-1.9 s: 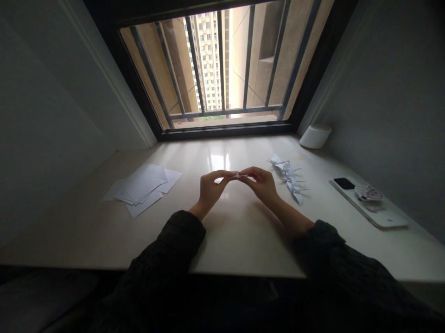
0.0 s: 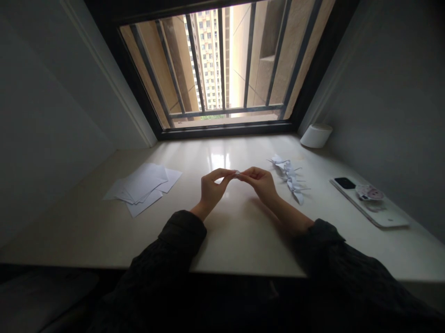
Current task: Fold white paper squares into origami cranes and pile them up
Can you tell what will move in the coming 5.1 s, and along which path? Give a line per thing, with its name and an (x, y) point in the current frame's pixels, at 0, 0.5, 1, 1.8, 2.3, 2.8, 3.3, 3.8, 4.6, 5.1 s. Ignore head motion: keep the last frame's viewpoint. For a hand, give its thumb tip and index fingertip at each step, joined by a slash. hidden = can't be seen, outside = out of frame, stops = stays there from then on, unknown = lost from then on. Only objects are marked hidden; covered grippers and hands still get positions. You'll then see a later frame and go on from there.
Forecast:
left hand: (236, 176)/(235, 172) (235, 174)/(229, 161) (238, 177)/(234, 167) (238, 183)/(237, 183) (237, 176)/(235, 176) stops
right hand: (238, 177)/(241, 176) (239, 176)/(241, 175) (242, 172)/(246, 166) (241, 175)/(240, 167) (246, 168)/(244, 169) (241, 172)/(241, 174) (238, 176)/(237, 176) stops

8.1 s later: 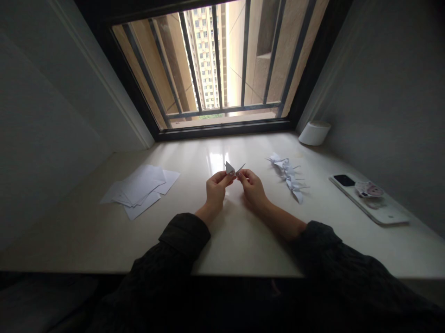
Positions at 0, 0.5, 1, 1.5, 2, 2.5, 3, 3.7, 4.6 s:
right hand: (238, 172)/(237, 177) (238, 172)/(238, 176) (237, 173)/(238, 177) (239, 173)/(238, 177) (238, 174)/(238, 177) (239, 172)/(238, 175) (242, 169)/(238, 170) (241, 170)/(238, 169) (242, 172)/(239, 165)

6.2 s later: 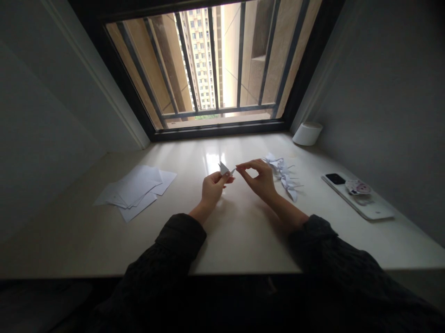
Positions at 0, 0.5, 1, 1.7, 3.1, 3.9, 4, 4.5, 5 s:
left hand: (230, 172)/(232, 176) (232, 172)/(233, 176) (232, 175)/(232, 177) (232, 175)/(231, 177) (231, 177)/(231, 181) (231, 176)/(231, 180) (231, 176)/(231, 180) (234, 176)/(233, 180) (236, 179)/(235, 181)

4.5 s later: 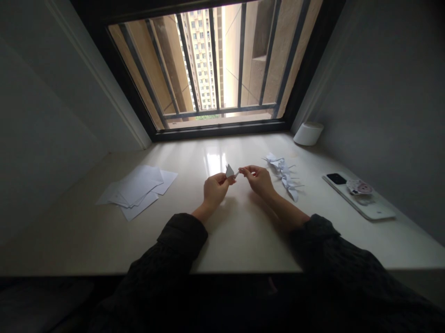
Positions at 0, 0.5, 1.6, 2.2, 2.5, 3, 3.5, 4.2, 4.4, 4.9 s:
left hand: (235, 176)/(234, 180) (237, 179)/(237, 181) (226, 172)/(228, 171) stops
right hand: (239, 169)/(240, 173) (235, 175)/(233, 174) (233, 181)/(233, 181) (232, 181)/(232, 179) (232, 180)/(232, 180) (233, 177)/(234, 178) (235, 175)/(235, 179) (236, 175)/(233, 178) (240, 168)/(234, 174) (238, 172)/(236, 171)

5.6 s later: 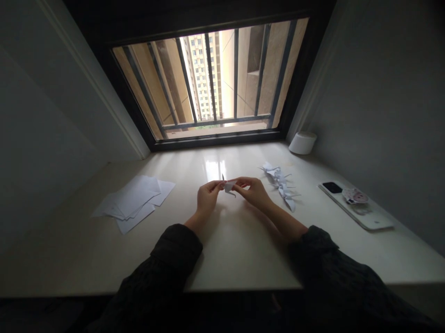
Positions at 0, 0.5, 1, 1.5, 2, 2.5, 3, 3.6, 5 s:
left hand: (224, 183)/(226, 182) (236, 189)/(231, 179) (226, 183)/(226, 186) (229, 184)/(230, 188) (229, 182)/(229, 193) (228, 182)/(231, 193) (225, 179)/(229, 192) (222, 179)/(227, 191) (223, 182)/(224, 182)
right hand: (231, 185)/(229, 184) (233, 184)/(235, 188) (232, 181)/(233, 185) (233, 182)/(234, 192) (234, 182)/(233, 192) (235, 181)/(236, 194) (239, 179)/(239, 193) (240, 177)/(238, 193) (237, 182)/(236, 166)

